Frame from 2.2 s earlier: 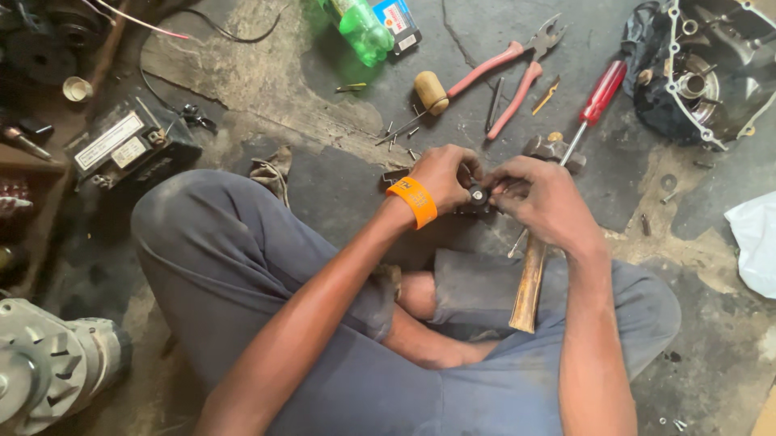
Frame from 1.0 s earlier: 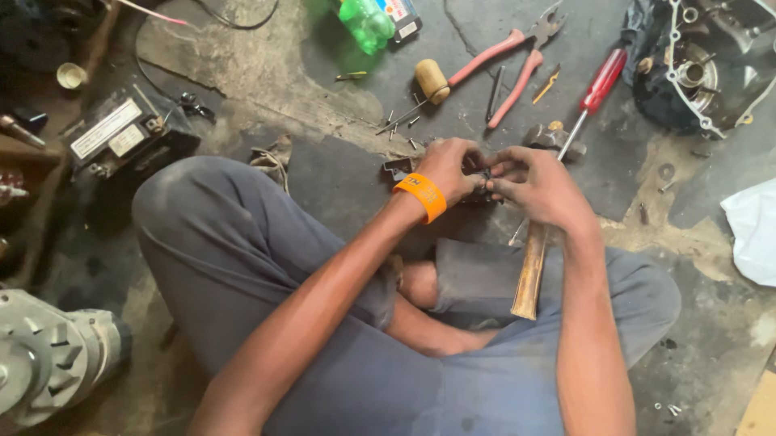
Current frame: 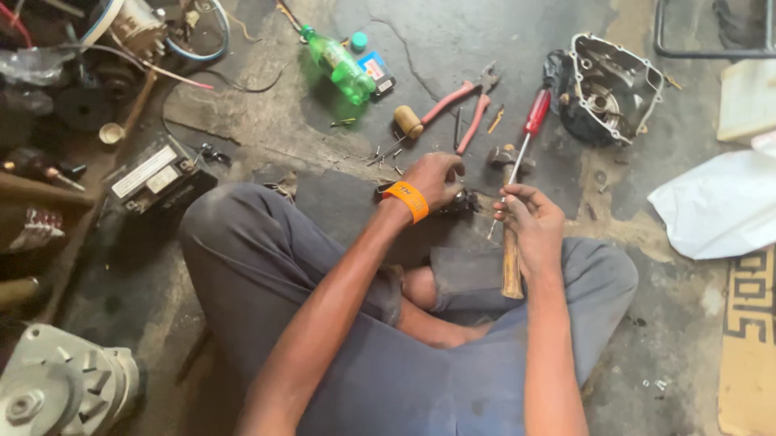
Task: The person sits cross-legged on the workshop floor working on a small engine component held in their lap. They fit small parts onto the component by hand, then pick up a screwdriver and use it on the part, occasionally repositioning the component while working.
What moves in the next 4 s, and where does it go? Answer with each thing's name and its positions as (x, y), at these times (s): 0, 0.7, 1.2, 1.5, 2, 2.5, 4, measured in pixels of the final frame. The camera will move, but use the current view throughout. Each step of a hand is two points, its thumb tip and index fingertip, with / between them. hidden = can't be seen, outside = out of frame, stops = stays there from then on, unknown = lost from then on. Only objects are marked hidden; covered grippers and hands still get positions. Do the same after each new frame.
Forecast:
small black pump cover: hidden hidden hidden hidden (433, 176) (433, 176) (429, 154)
left hand: (457, 185)/(457, 174) (444, 194)/(443, 183) (445, 194)/(444, 182) (449, 194)/(449, 179) (400, 136)/(394, 123) (408, 169)/(406, 155) (427, 161)/(423, 154)
right hand: (509, 197)/(506, 189) (485, 194)/(480, 190) (478, 198)/(475, 193) (481, 200)/(477, 195) (494, 197)/(494, 190) (496, 206)/(493, 189) (468, 224)/(464, 183)

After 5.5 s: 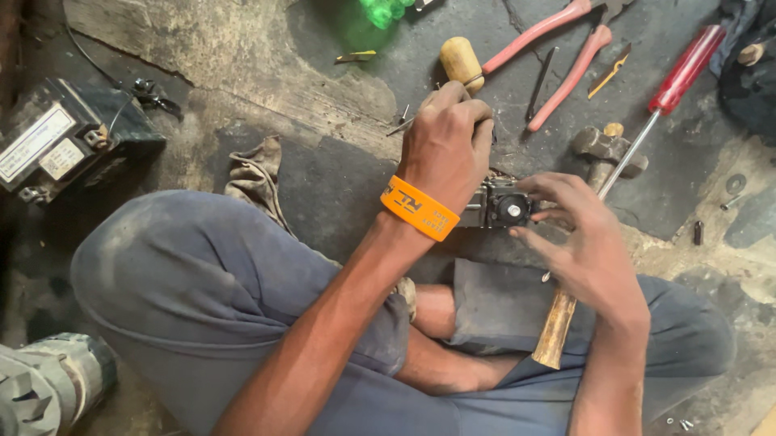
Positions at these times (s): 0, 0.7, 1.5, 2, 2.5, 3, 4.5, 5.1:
small black pump cover: hidden (509, 166) (540, 157) (548, 165) (537, 168) (515, 184) stops
left hand: (491, 121)/(487, 118) (499, 129)/(500, 126) (515, 146)/(535, 122) (507, 158)/(535, 132) (496, 162)/(519, 132) (485, 163)/(494, 150) (482, 154)/(495, 152) (484, 155)/(498, 151)
right hand: (515, 233)/(523, 185) (532, 176)/(529, 161) (554, 159)/(556, 134) (544, 181)/(570, 135) (537, 185)/(550, 139) (521, 200)/(525, 157) stops

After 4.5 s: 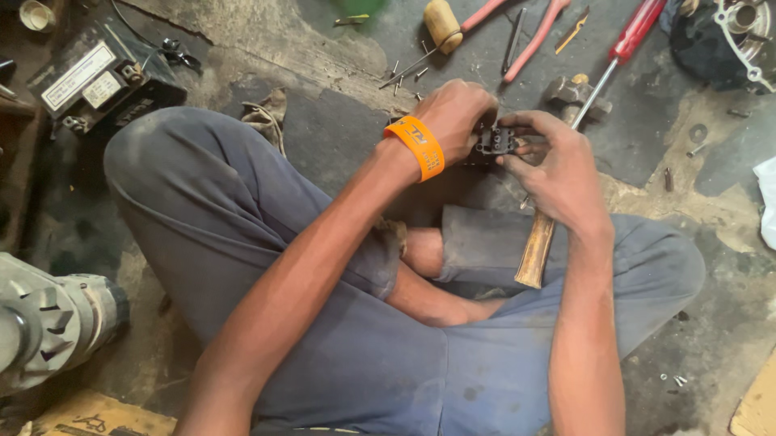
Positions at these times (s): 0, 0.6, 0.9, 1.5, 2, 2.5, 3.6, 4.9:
small black pump cover: (497, 140) (498, 141) (497, 142) (502, 142) (495, 143) (492, 142) (494, 142) (498, 99)
left hand: (470, 125)/(482, 122) (472, 126)/(484, 121) (470, 123)/(483, 119) (489, 156)/(486, 123) (483, 158)/(478, 127) (477, 158)/(488, 122) (474, 168)/(490, 121) (490, 76)/(488, 103)

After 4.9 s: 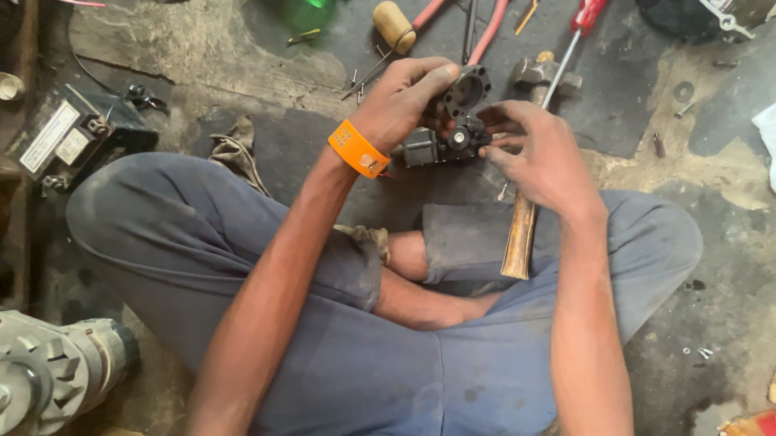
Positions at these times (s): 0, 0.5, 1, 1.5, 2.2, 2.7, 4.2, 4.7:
small black pump cover: (466, 90) (475, 99) (470, 118) (472, 131) (469, 132) stops
left hand: (453, 68)/(458, 95) (466, 82)/(480, 96) (472, 132)/(466, 100) (460, 144)/(465, 107) (447, 129)/(467, 106) (453, 135)/(460, 116) (462, 147)/(452, 124) (460, 171)/(448, 129)

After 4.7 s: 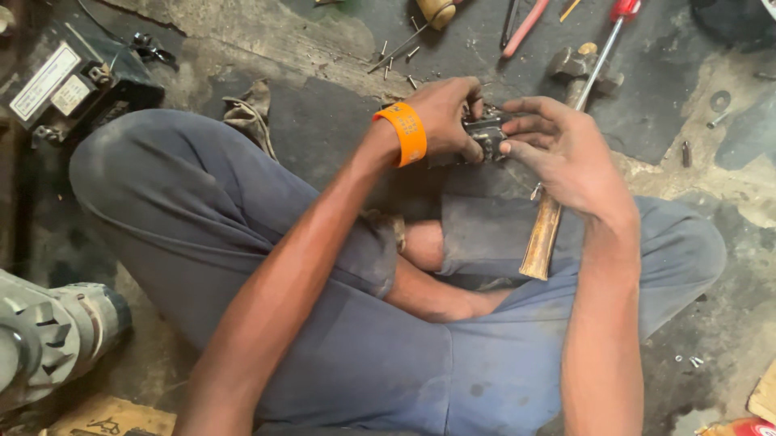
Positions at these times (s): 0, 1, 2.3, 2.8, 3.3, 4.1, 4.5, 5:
black pump motor body: (475, 139) (469, 143) (461, 172) (460, 181) (462, 160) (500, 135) (498, 134) (525, 176)
small black pump cover: (487, 125) (489, 137) (490, 130) (487, 142) (494, 129) (525, 123) (522, 124) (559, 168)
left hand: (477, 161)/(468, 116) (455, 181)/(477, 107) (474, 141)/(503, 145) (477, 149)/(485, 151) (484, 146)/(496, 129) (497, 182)/(501, 99) (497, 172)/(493, 101) (489, 204)/(550, 96)
right hand: (508, 150)/(507, 110) (476, 181)/(489, 100) (504, 123)/(490, 141) (504, 133)/(489, 149) (510, 121)/(487, 113) (508, 172)/(525, 89) (506, 179)/(521, 92) (528, 232)/(601, 129)

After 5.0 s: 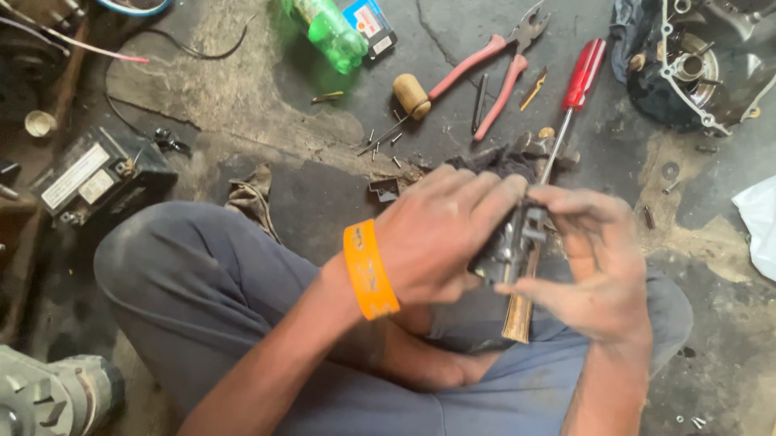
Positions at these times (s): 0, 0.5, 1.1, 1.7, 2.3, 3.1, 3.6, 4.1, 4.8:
black pump motor body: (498, 246) (467, 201) (463, 176) (301, 73) (357, 67) (454, 112) (448, 144) (447, 139) (441, 136)
small black pump cover: (530, 236) (488, 196) (478, 139) (262, 8) (339, 10) (469, 93) (458, 131) (458, 128) (452, 124)
black rag: (500, 163) hidden hidden (458, 228) (460, 237) stops
small silver screw: hidden hidden hidden hidden hidden (502, 134) (489, 156) (483, 161) (472, 155)
left hand: (471, 269)/(514, 177) (471, 244)/(472, 175) (474, 182)/(485, 143) (259, 37)/(305, 26) (362, 47)/(360, 19) (489, 142)/(438, 98) (477, 165)/(423, 123) (480, 165)/(425, 122) (478, 157)/(417, 120)
right hand: (510, 294)/(563, 202) (479, 232)/(508, 148) (487, 188)/(486, 142) (480, 210)/(473, 200) (459, 138)/(455, 107) (500, 159)/(509, 145) (498, 165)/(500, 152) (494, 170)/(494, 161) (484, 158)/(483, 158)

